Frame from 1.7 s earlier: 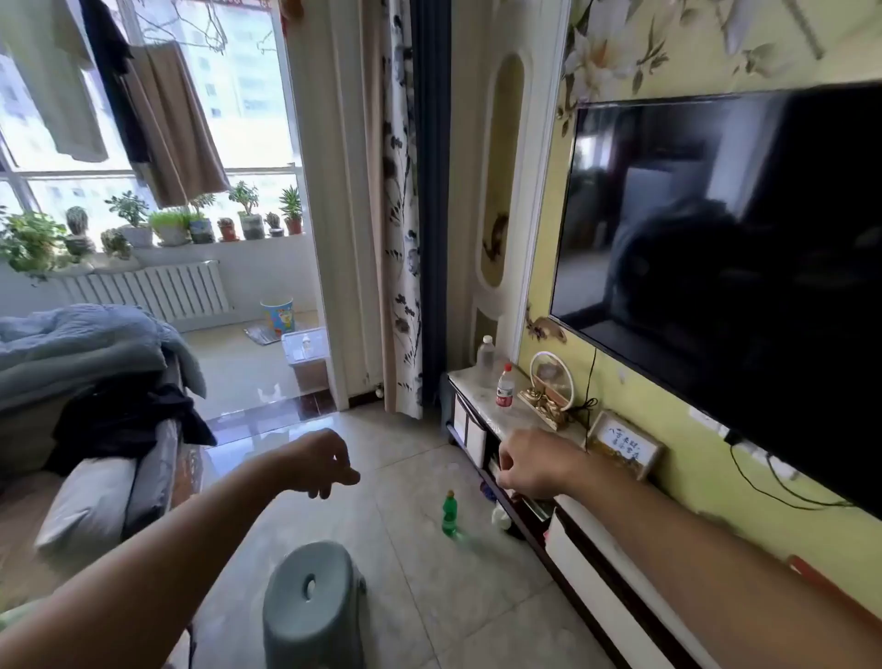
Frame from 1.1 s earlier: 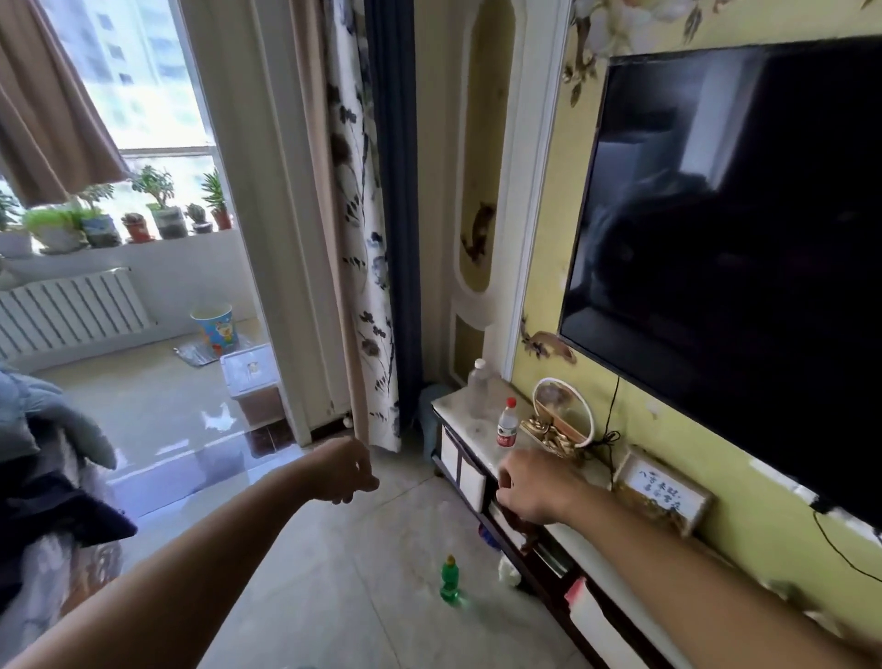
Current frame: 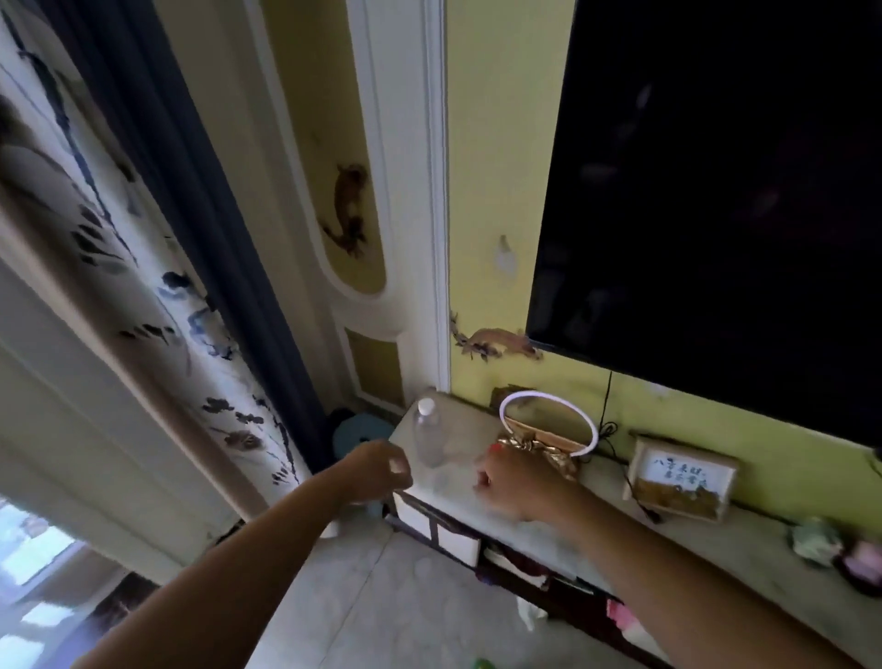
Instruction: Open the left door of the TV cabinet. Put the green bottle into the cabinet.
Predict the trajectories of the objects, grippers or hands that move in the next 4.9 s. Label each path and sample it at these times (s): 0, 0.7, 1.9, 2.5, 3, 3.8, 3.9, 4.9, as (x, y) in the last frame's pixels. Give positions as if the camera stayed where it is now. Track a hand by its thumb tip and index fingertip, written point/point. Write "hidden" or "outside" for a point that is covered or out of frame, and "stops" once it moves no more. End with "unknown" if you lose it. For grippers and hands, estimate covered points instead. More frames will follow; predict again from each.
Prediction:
white cabinet door with brown wooden trim: (436, 530) (436, 530) (434, 526) (415, 549) (378, 554) (368, 549) stops
left hand: (409, 485)/(409, 485) (400, 515)/(402, 504) (469, 559)/(452, 554) (432, 567)/(422, 562) (367, 585)/(364, 571) (348, 590)/(359, 552) (359, 594)/(370, 559) outside/(458, 646)
right hand: (473, 484)/(489, 492) (457, 508)/(463, 510) (473, 542)/(474, 555) (435, 588)/(436, 595) (385, 629)/(377, 599) (423, 645)/(413, 603) (430, 648)/(420, 608) outside/(477, 644)

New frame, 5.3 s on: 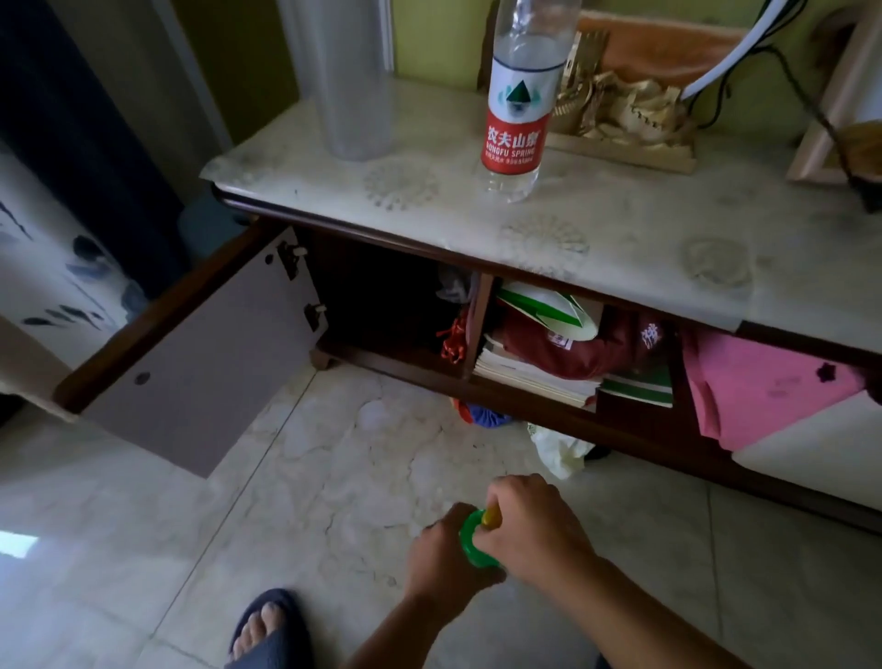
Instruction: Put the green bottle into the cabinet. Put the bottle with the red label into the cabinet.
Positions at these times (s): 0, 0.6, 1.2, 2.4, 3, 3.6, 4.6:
green bottle with yellow cap: (478, 538) (386, 362) (383, 326) (354, 262) (339, 258) stops
water bottle with red label and red cap: (524, 80) (524, 80) (524, 80) (524, 80) (524, 80) (531, 72) (473, 80)
left hand: (514, 574)/(489, 516) (401, 378)/(378, 333) (242, 254)/(236, 248) (185, 262)/(193, 254) (180, 256)/(197, 262) (188, 263)/(208, 267) (122, 326)/(148, 304)
right hand: (470, 527)/(485, 501) (416, 398)/(429, 345) (346, 363)/(371, 342) (336, 281)/(363, 260) (338, 300)/(363, 281) (452, 121)/(502, 57) (409, 69)/(456, 11)

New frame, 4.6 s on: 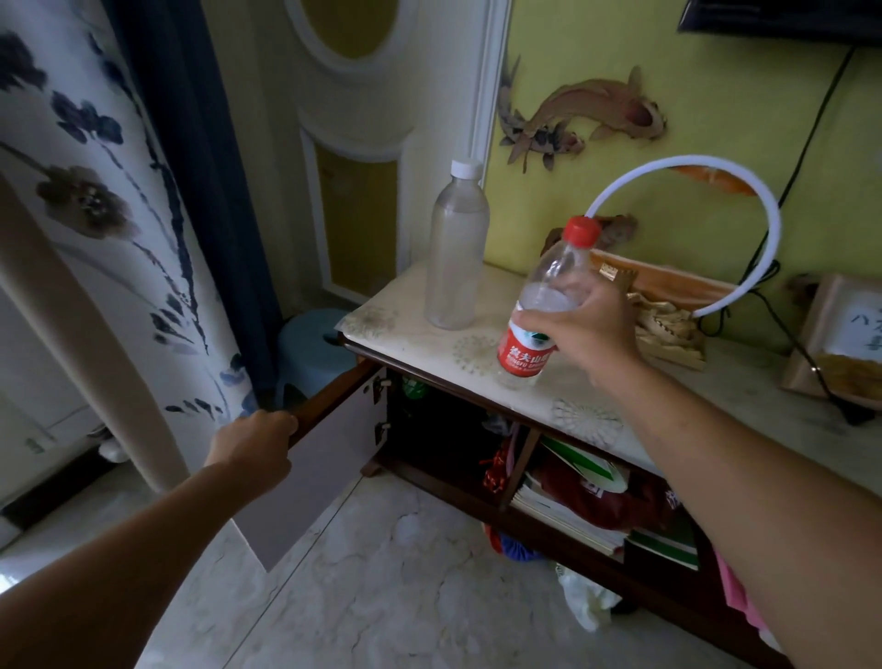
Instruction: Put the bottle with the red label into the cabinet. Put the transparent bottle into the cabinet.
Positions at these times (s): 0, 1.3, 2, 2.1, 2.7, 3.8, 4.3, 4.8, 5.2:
water bottle with red label and red cap: (546, 303) (442, 417) (438, 399) stops
transparent bottle with white cap: (456, 248) (456, 248) (456, 248) (456, 248) (456, 248) (454, 266) (415, 409) (449, 470) (459, 453)
left hand: (282, 441)/(296, 424) (281, 463)/(304, 421) (281, 454)/(302, 419) (279, 453)/(302, 418) (305, 425)/(318, 401) (297, 453)/(312, 425) (300, 443)/(313, 420) (300, 444)/(312, 420) (294, 448)/(308, 421)
right hand: (516, 315)/(547, 285) (418, 423)/(443, 396) (427, 399)/(439, 395) (423, 404)/(441, 396) (418, 453)/(430, 424) (413, 258)/(456, 245) (378, 428)/(408, 375) (417, 480)/(452, 437) (429, 461)/(464, 429)

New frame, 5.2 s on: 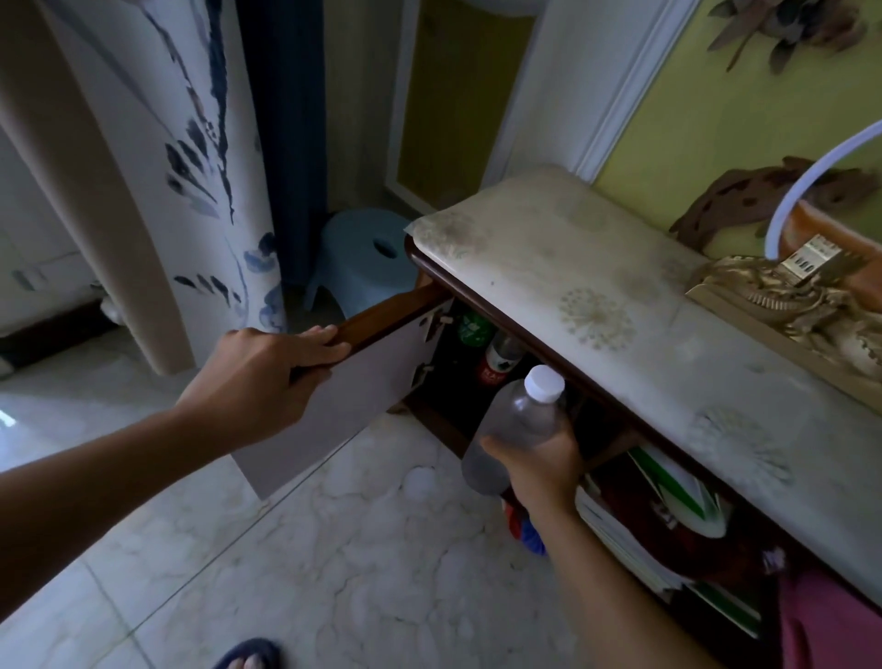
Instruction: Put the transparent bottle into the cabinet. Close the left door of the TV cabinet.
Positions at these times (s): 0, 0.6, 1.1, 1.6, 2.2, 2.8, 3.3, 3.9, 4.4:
white cabinet door with brown wooden trim: (340, 393) (340, 393) (340, 393) (340, 393) (340, 393) (340, 393) (347, 417) (504, 473) (528, 423)
transparent bottle with white cap: (514, 430) (518, 414) (508, 394) (504, 387) (493, 375) (497, 379) (497, 379) (497, 379) hidden
left hand: (321, 379)/(346, 348) (326, 378)/(349, 346) (324, 378)/(346, 348) (327, 377)/(349, 347) (324, 377)/(346, 346) (325, 375)/(347, 351) (308, 384)/(326, 373) (537, 465)/(523, 451) (595, 423)/(574, 424)
right hand: (481, 434)/(532, 405) (501, 396)/(533, 398) (483, 381)/(522, 379) (468, 396)/(505, 396) (458, 381)/(497, 386) (474, 419)/(513, 414) (500, 482)/(533, 465) (533, 543)/(554, 498) (634, 463)/(621, 485)

